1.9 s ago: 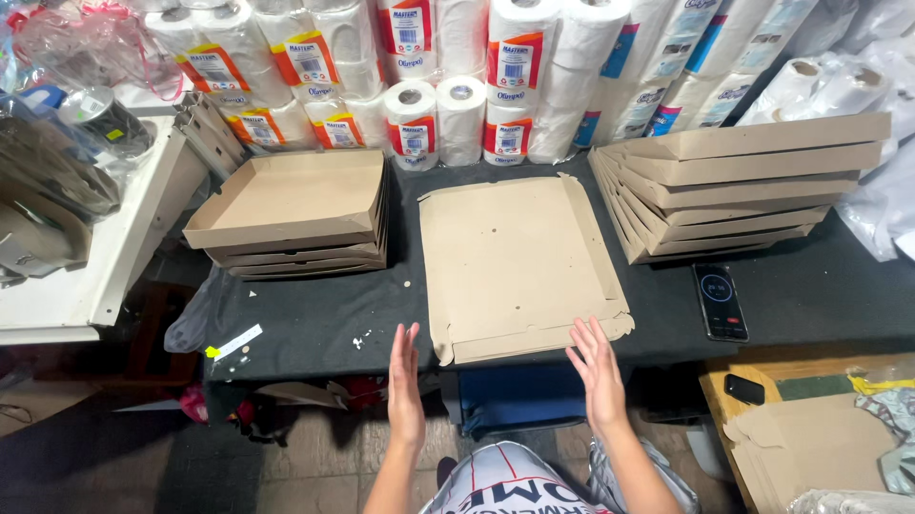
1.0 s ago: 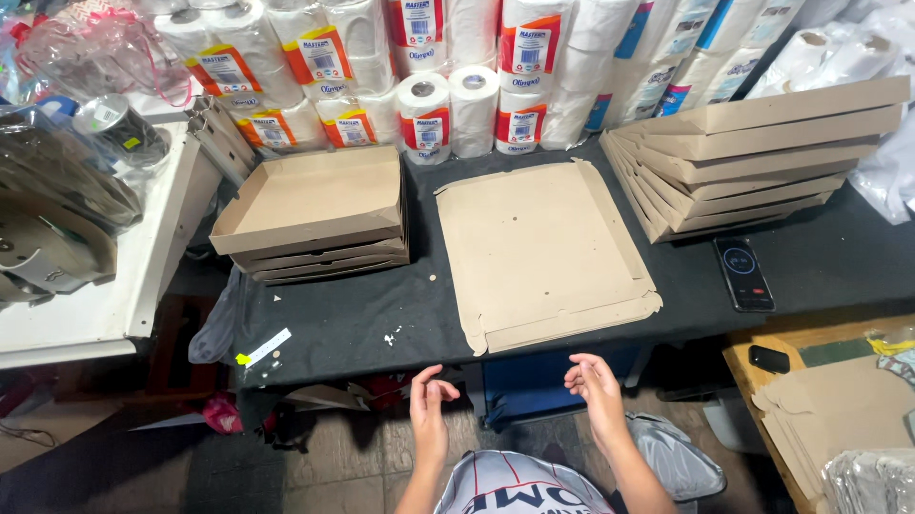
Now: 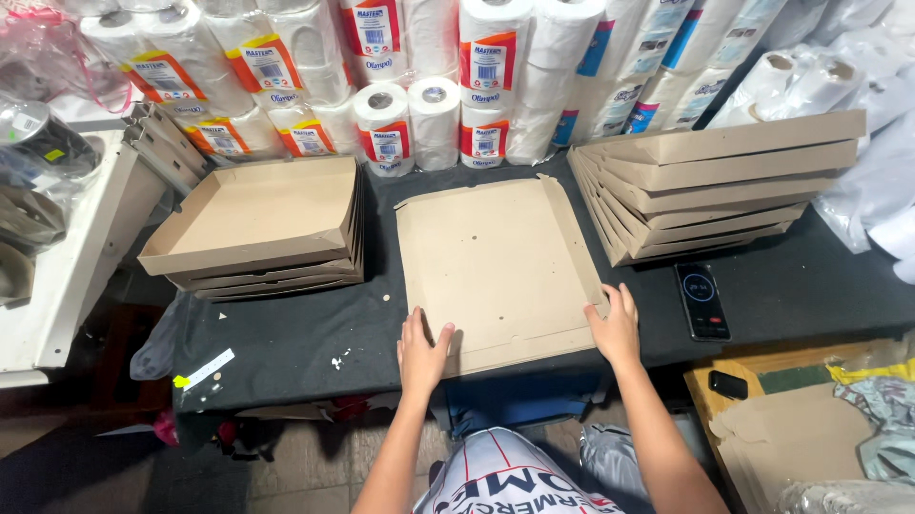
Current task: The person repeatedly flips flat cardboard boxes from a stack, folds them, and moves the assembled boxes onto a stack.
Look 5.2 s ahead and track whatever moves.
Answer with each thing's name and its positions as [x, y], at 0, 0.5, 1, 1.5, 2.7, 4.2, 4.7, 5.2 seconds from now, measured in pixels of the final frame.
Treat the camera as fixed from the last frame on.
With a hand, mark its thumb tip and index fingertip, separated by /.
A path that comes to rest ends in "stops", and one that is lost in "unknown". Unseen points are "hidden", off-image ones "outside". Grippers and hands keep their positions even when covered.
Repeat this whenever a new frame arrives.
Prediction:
brown cardboard box: [496, 271] [496, 266] [498, 236] [527, 288] [498, 279] [498, 273] stops
left hand: [449, 320]/[418, 307] [470, 316]/[430, 305] [439, 325]/[407, 297] [461, 317]/[388, 265] [438, 364]/[430, 365] [456, 359]/[445, 358] [461, 355]/[450, 351] [463, 366]/[461, 354]
right hand: [586, 305]/[600, 290] [566, 299]/[590, 283] [572, 303]/[594, 274] [571, 283]/[603, 249] [580, 346]/[584, 339] [598, 322]/[610, 311] [595, 316]/[605, 309] [601, 304]/[622, 295]

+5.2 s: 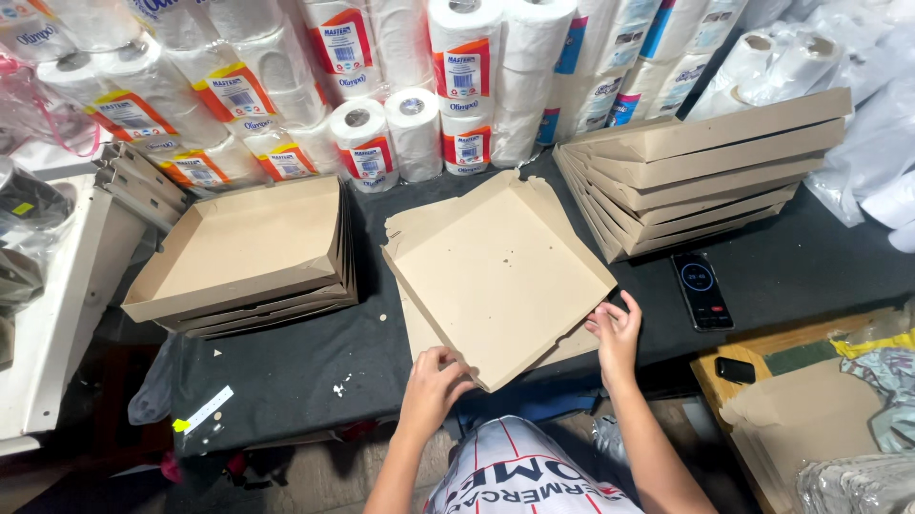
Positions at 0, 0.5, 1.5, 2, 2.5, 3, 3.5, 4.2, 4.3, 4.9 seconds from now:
left hand: [471, 384]/[467, 372] [518, 370]/[514, 369] [533, 362]/[529, 364] [533, 367]/[533, 366] [533, 366]/[535, 363] [531, 364]/[535, 362] [471, 357]/[476, 346] [486, 384]/[505, 382] [506, 381]/[515, 378] [542, 372]/[541, 365]
right hand: [604, 306]/[624, 294] [549, 344]/[557, 320] [552, 370]/[553, 375] [535, 366]/[543, 359] [536, 366]/[539, 361] [536, 365]/[541, 358] [594, 340]/[593, 343] [561, 334]/[577, 305] [551, 345]/[563, 315] [548, 365]/[551, 353]

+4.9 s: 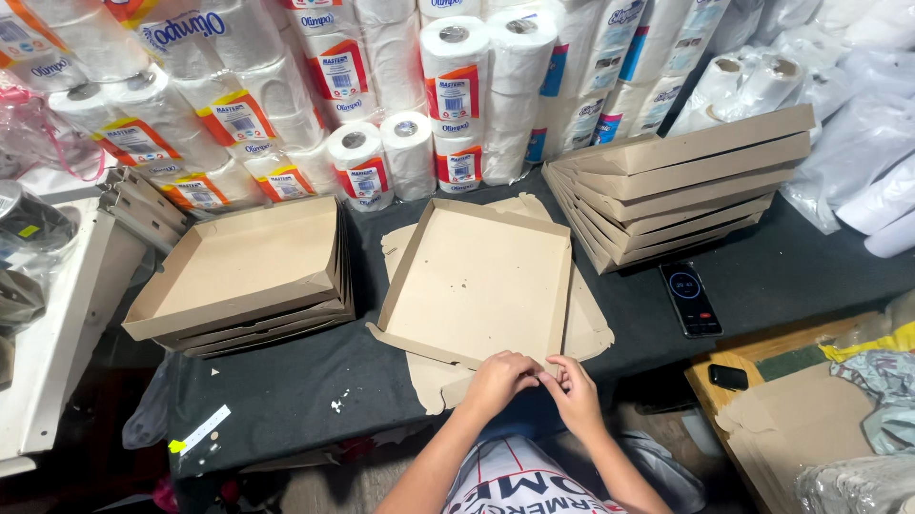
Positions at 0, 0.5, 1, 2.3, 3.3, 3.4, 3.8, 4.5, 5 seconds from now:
brown cardboard box: [478, 286] [479, 285] [474, 286] [483, 287] [487, 280] [486, 279] [489, 284] [497, 292] [491, 292]
left hand: [537, 380]/[536, 373] [539, 375]/[534, 370] [535, 376]/[532, 370] [504, 393]/[515, 392] [534, 371]/[528, 367] [533, 369]/[527, 365] [501, 365]/[511, 363] [459, 400]/[484, 389] [516, 401]/[525, 397]
right hand: [544, 373]/[546, 362] [534, 375]/[538, 358] [535, 375]/[534, 360] [550, 343]/[559, 318] [532, 369]/[539, 354] [532, 369]/[535, 355] [555, 362]/[548, 352] [591, 332]/[595, 312] [545, 364]/[559, 333]

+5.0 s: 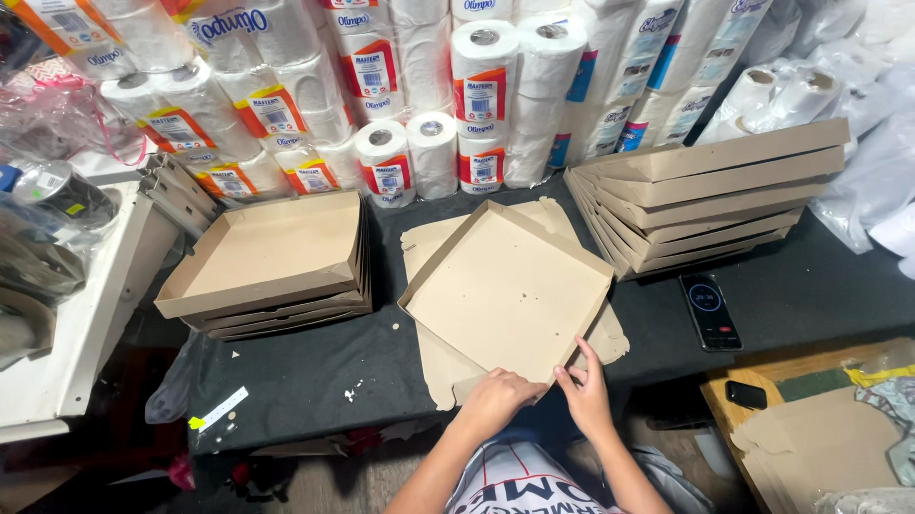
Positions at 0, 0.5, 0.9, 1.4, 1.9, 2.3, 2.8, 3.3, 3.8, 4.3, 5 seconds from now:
brown cardboard box: [508, 293] [519, 305] [482, 298] [325, 268] [261, 250] [264, 240] stops
brown cardboard box: [443, 364] [443, 364] [443, 364] [443, 364] [443, 364] [443, 364] [443, 364] [486, 298] [512, 291] [540, 282] [558, 249]
left hand: [528, 402]/[537, 398] [477, 364]/[484, 347] [389, 372]/[389, 351] [252, 370]/[199, 356] [157, 323]/[78, 298] [184, 299]/[130, 273] [307, 322]/[280, 299] [455, 355]/[424, 328] [484, 356]/[446, 342] [443, 342]/[419, 339] [439, 340]/[415, 318]
right hand: [558, 367]/[574, 338] [606, 363]/[613, 335] [590, 342]/[584, 312] [449, 260]/[438, 235] [361, 235]/[354, 208] [343, 250]/[349, 215] [432, 289]/[434, 271] [570, 308]/[594, 293] [578, 314]/[600, 297] [592, 321]/[603, 291] [619, 304]/[634, 267]

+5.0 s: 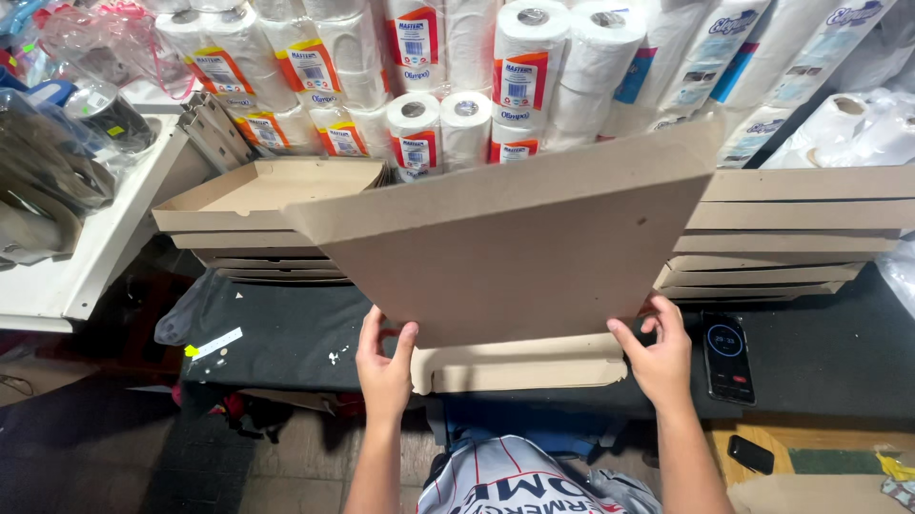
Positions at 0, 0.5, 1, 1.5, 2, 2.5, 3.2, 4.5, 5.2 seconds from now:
brown cardboard box: [512, 250] [520, 321] [513, 318] [516, 320] [516, 311] [514, 310] [518, 310] [482, 281] [476, 280]
left hand: [410, 323]/[393, 296] [454, 377]/[406, 317] [399, 362]/[424, 326] [570, 435]/[571, 400] [562, 384]/[563, 385] [565, 383]/[563, 385] [505, 424]/[511, 399] [532, 393]/[521, 384] [515, 384]/[513, 380]
right hand: [613, 326]/[639, 290] [609, 353]/[623, 313] [629, 395]/[606, 354] [619, 401]/[616, 390] [605, 379]/[606, 380] [594, 381]/[597, 381] [625, 357]/[625, 346] [532, 388]/[534, 380] [521, 383]/[534, 369]

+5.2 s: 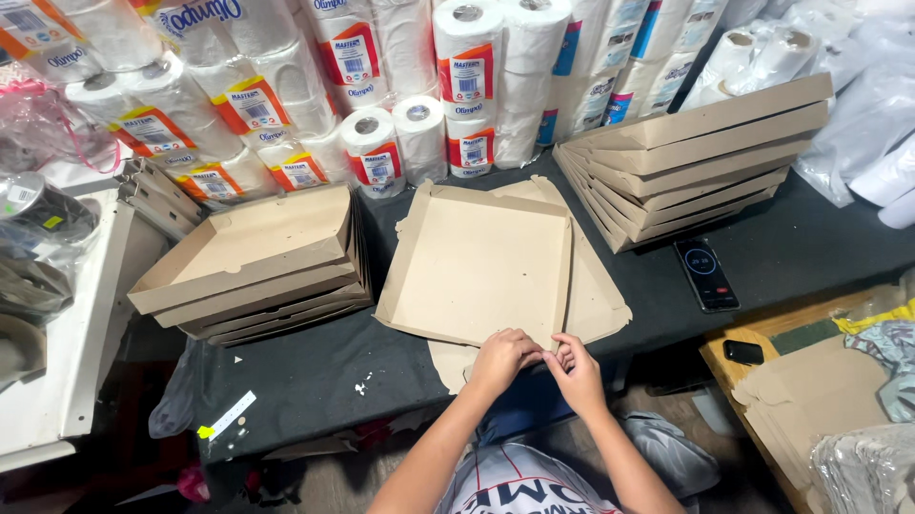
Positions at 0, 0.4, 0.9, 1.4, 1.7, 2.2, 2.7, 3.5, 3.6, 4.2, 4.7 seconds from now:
brown cardboard box: [480, 270] [479, 269] [477, 271] [515, 272] [506, 277] [486, 279] [487, 277] [479, 282] stops
left hand: [542, 356]/[538, 353] [537, 356]/[537, 354] [546, 344]/[546, 342] [498, 374]/[499, 363] [492, 380]/[507, 382] [548, 370]/[551, 365] [554, 368]/[556, 354] [557, 349]/[555, 347] [558, 347]/[555, 346] [557, 347]/[552, 348] [564, 343]/[555, 344]
right hand: [546, 353]/[554, 337] [539, 352]/[542, 341] [562, 339]/[559, 331] [626, 302]/[616, 299] [610, 291]/[615, 273] [564, 346]/[563, 323] [566, 350]/[567, 338] [563, 345]/[561, 333] [562, 347]/[560, 334] [574, 341]/[572, 328] [566, 340]/[563, 330]

